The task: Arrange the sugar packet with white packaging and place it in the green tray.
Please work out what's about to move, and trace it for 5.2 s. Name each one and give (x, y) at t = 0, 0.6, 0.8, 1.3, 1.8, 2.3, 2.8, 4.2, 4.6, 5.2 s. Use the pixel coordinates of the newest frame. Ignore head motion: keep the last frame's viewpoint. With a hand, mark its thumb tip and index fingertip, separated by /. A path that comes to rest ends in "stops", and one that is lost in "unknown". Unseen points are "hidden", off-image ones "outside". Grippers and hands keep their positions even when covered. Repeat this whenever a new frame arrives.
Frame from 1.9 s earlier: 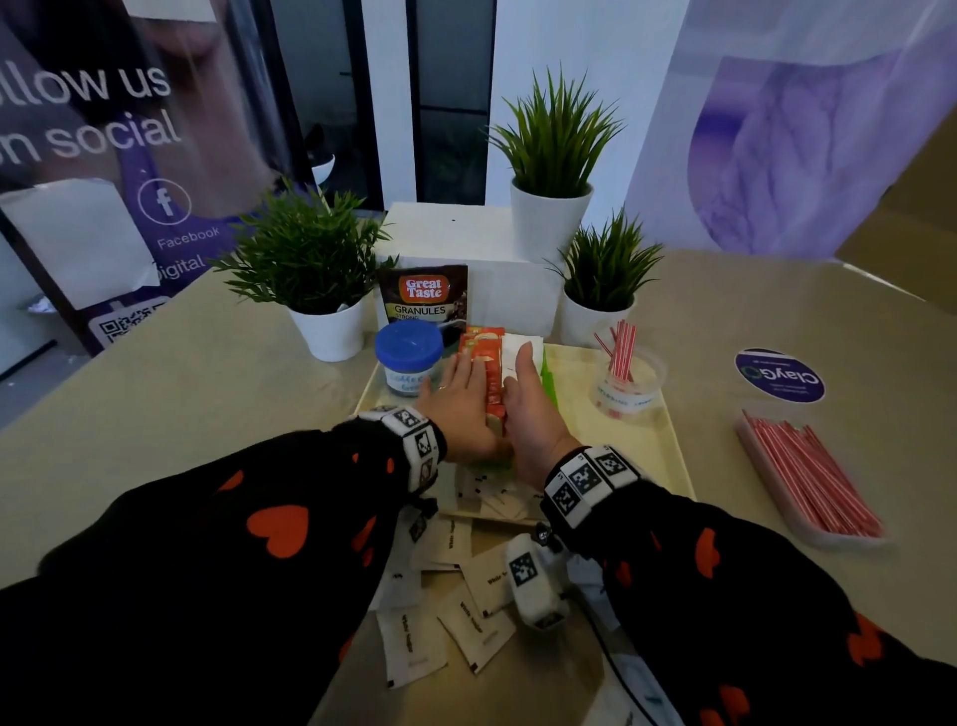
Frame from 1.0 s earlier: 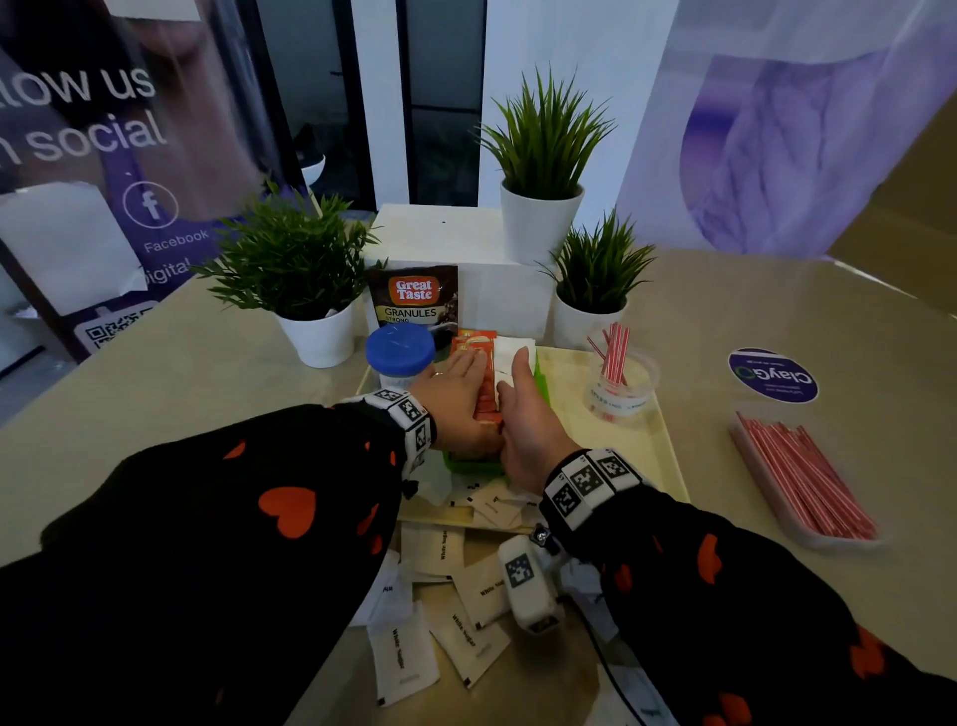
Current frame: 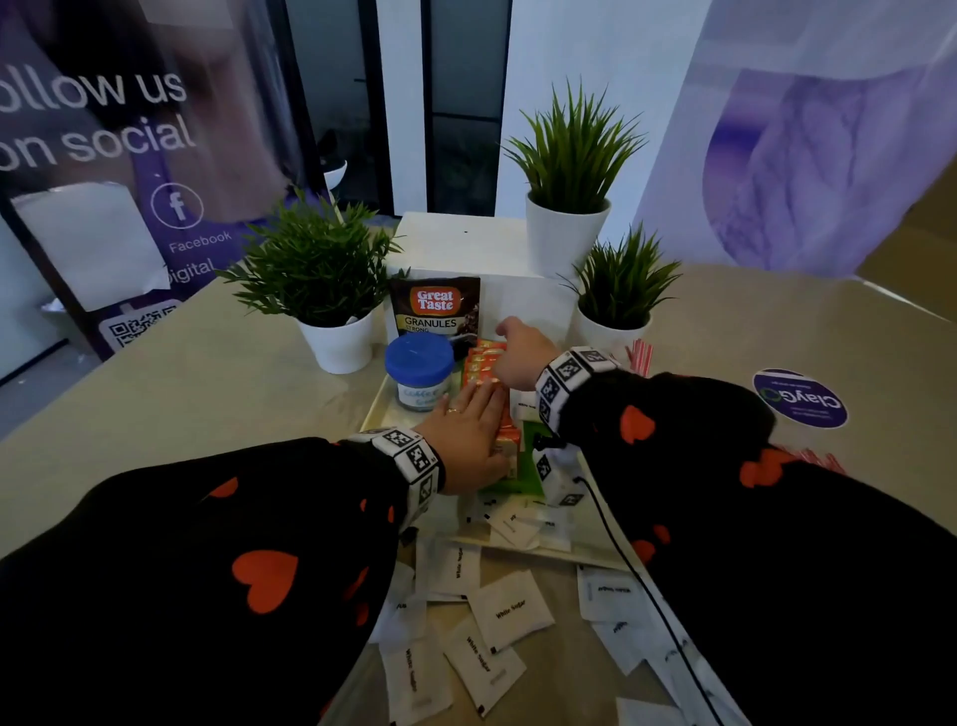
left hand: (509, 450)/(501, 388) (492, 459)/(486, 372) (495, 454)/(486, 369) (513, 456)/(493, 368) (509, 452)/(487, 367) (508, 442)/(498, 371) (526, 469)/(493, 379) (515, 465)/(472, 373) (510, 467)/(466, 366) (501, 460)/(477, 362)
right hand: (499, 366)/(499, 332) (483, 369)/(476, 349) (481, 361)/(466, 339) (483, 359)/(481, 350) (499, 360)/(479, 362) (506, 358)/(490, 361) (519, 389)/(506, 371) (511, 358)/(509, 347) (500, 406)/(501, 398) (490, 393)/(490, 388)

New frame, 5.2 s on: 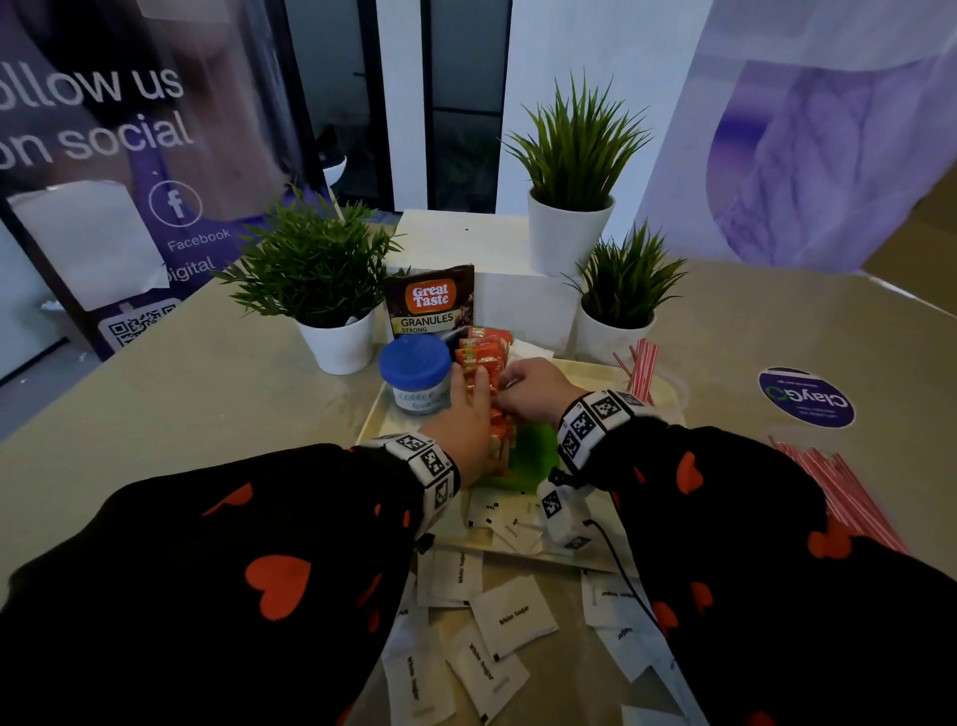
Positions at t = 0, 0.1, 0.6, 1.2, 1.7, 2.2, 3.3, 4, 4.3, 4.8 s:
row of orange creamer sachets: (490, 383) (486, 379) (481, 386) (487, 381) (481, 379) (476, 388) (480, 374) (479, 381) (471, 359) (471, 359)
left hand: (503, 462)/(478, 363) (521, 464)/(481, 369) (526, 460)/(484, 380) (524, 467)/(477, 375) (512, 438)/(503, 386) (515, 449)/(500, 390) (513, 449)/(484, 381) (483, 457)/(474, 390) (504, 460)/(505, 430) (531, 605)/(506, 585)
right hand: (491, 394)/(492, 389) (496, 371)/(498, 357) (475, 361)/(488, 323) (499, 334)/(476, 358) (480, 333)/(473, 364) (458, 350)/(483, 338) (497, 318)/(476, 357) (511, 345)/(462, 374) (514, 421)/(512, 431) (635, 599)/(660, 599)

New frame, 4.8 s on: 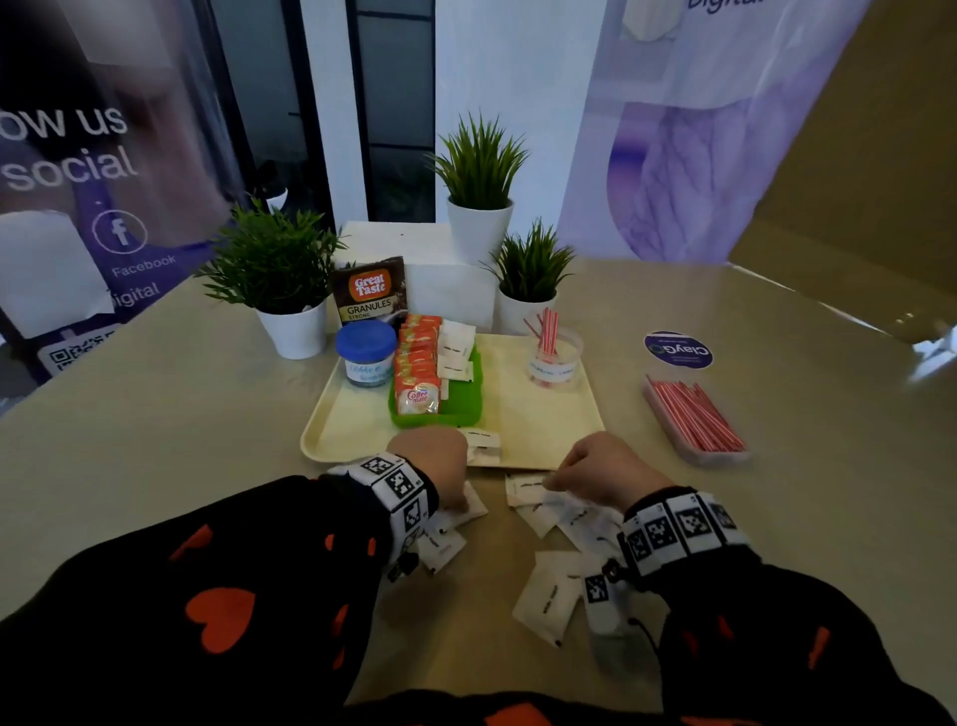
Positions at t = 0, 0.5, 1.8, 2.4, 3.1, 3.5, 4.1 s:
white sugar packet: (526, 489) (524, 488) (504, 479) (482, 385) (460, 331) (456, 334) (451, 326)
left hand: (466, 497)/(445, 481) (478, 521)/(451, 482) (482, 453)/(474, 459) (488, 392)/(488, 379) (455, 362)/(456, 356) unknown
right hand: (542, 482)/(561, 482) (529, 511)/(529, 480) (523, 490)/(509, 443) (501, 393)/(503, 384) (479, 332)/(473, 323) (466, 348)/(463, 328) (465, 334)/(458, 319)

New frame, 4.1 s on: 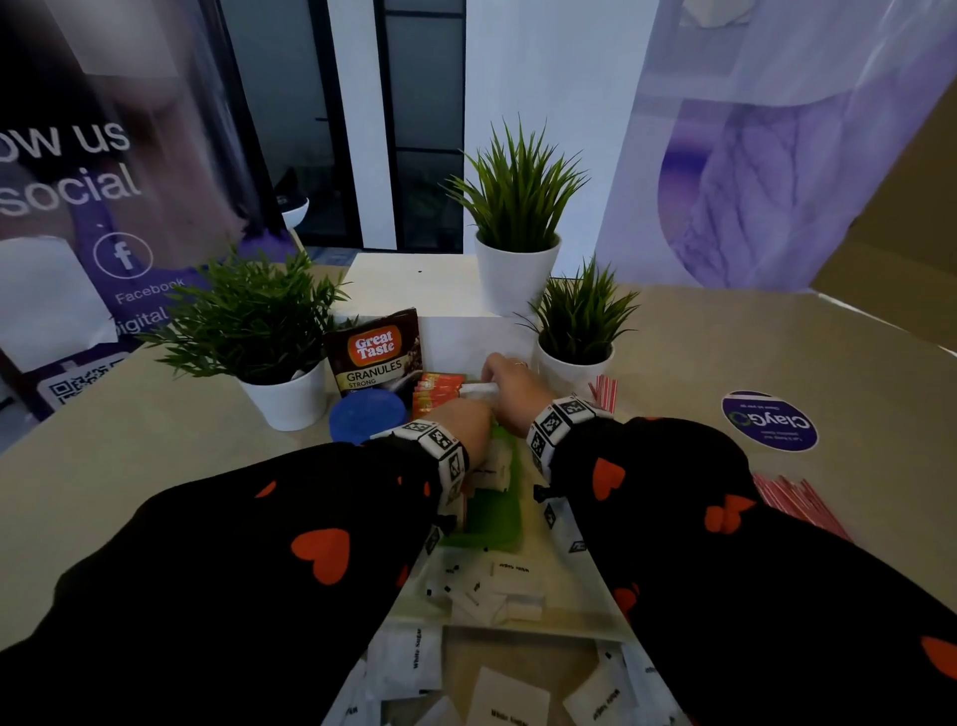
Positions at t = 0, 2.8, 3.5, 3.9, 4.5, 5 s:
white sugar packet: (478, 391) (483, 399) (485, 416) stops
left hand: (478, 430)/(480, 424) (469, 445)/(474, 426) (474, 457)/(468, 458) outside/(559, 719) outside outside
right hand: (495, 401)/(487, 382) (494, 407)/(499, 390) (495, 491)/(513, 487) outside/(605, 692) outside outside

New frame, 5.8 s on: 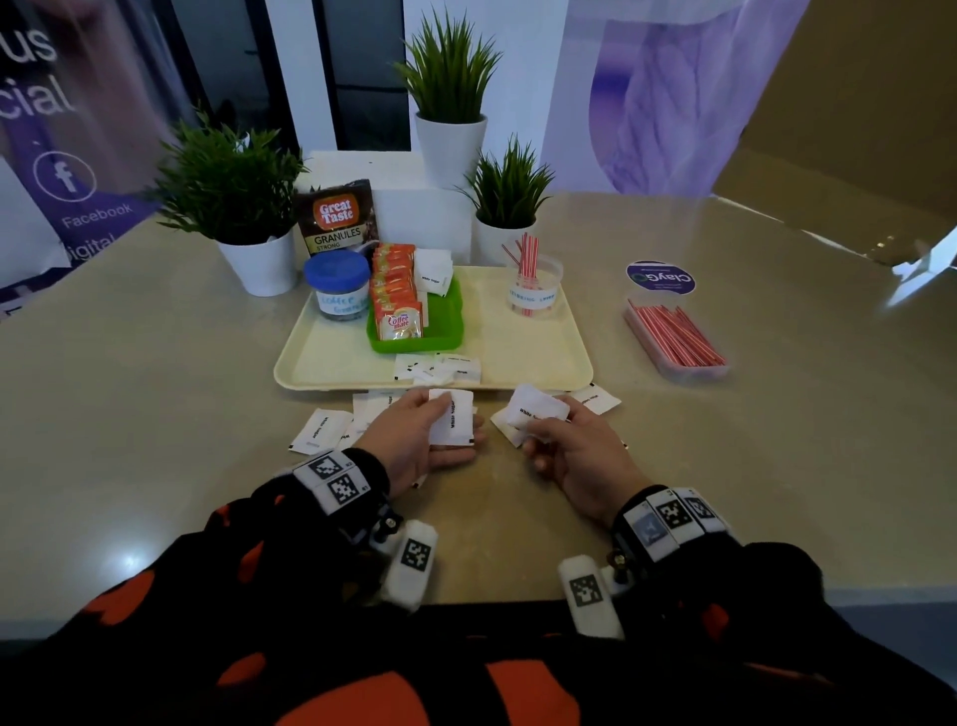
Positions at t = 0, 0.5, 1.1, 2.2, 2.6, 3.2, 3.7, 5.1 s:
white sugar packet: (452, 418) (457, 430) (451, 322) (431, 269) (440, 269) hidden hidden hidden
white sugar packet: (535, 410) (494, 428) (474, 343) (432, 277) (439, 283) (438, 274) (438, 274) hidden
white sugar packet: hidden hidden hidden hidden (462, 373) (455, 368) (479, 335) (413, 285)
left hand: (448, 395)/(460, 397) (473, 398)/(485, 412) (476, 336)/(459, 326) (416, 261)/(426, 258) (420, 264)/(420, 266) (430, 311)/(416, 307) (442, 379)/(413, 354) (397, 275)/(394, 276)
right hand: (525, 422)/(525, 407) (502, 440)/(521, 431) (484, 349)/(494, 347) (461, 277)/(459, 268) (458, 297)/(464, 284) (455, 378)/(472, 355) (485, 339)/(492, 331) (425, 241)/(432, 259)

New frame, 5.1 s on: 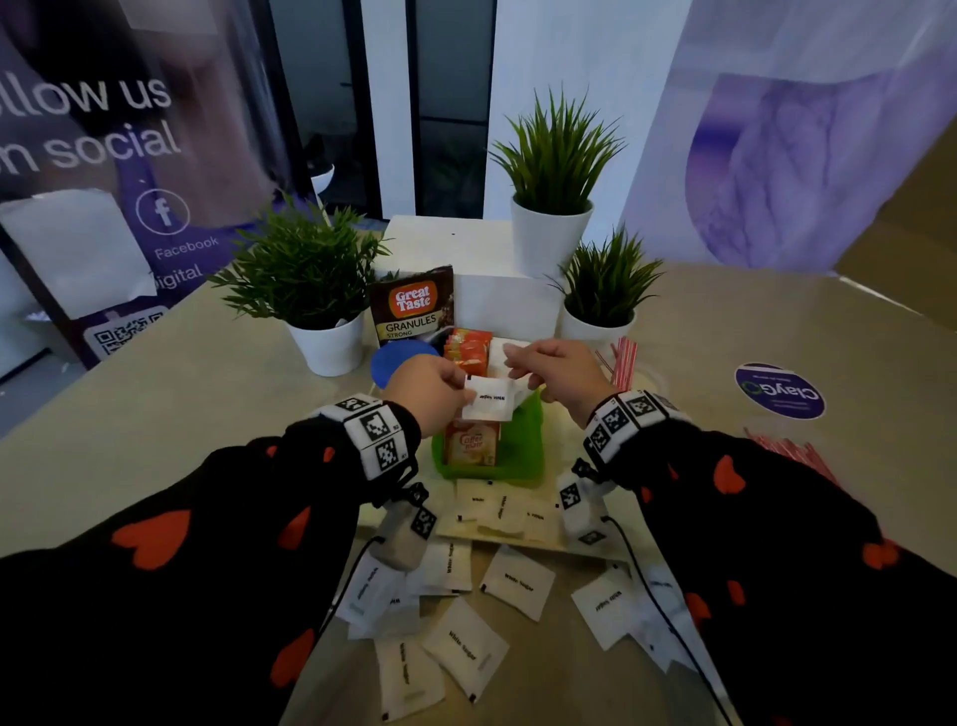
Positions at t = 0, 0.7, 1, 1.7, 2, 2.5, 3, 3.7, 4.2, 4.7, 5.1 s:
white sugar packet: (489, 398) (505, 346) (512, 373) (506, 392) (513, 402) (513, 402) (513, 402) hidden hidden hidden hidden
white sugar packet: (502, 509) (502, 509) (502, 509) (502, 509) (502, 509) (512, 495) (549, 448) (542, 397) (508, 396) (509, 400) (510, 404)
white sugar packet: (473, 501) (473, 501) (473, 501) (479, 504) (482, 506) (487, 508) (514, 459) (491, 426) (467, 446) (491, 440) (538, 395)
left hand: (472, 388)/(469, 389) (507, 354)/(515, 352) (495, 381)/(487, 388) (479, 509)/(470, 476) (479, 512)/(469, 477) (480, 523)/(474, 491) (512, 478)/(517, 462) (486, 401)/(483, 404) (471, 406)/(470, 419) (479, 420)/(485, 411) (479, 454)/(494, 455)
right hand: (508, 349)/(513, 367) (515, 357)/(516, 350) (524, 371)/(527, 360) (510, 414)/(514, 410) (521, 488)/(545, 483) (500, 527)/(525, 490) (531, 480)/(546, 460) (551, 406)/(548, 403) (510, 398)/(535, 401) (500, 403)/(509, 405) (548, 402)/(557, 400)

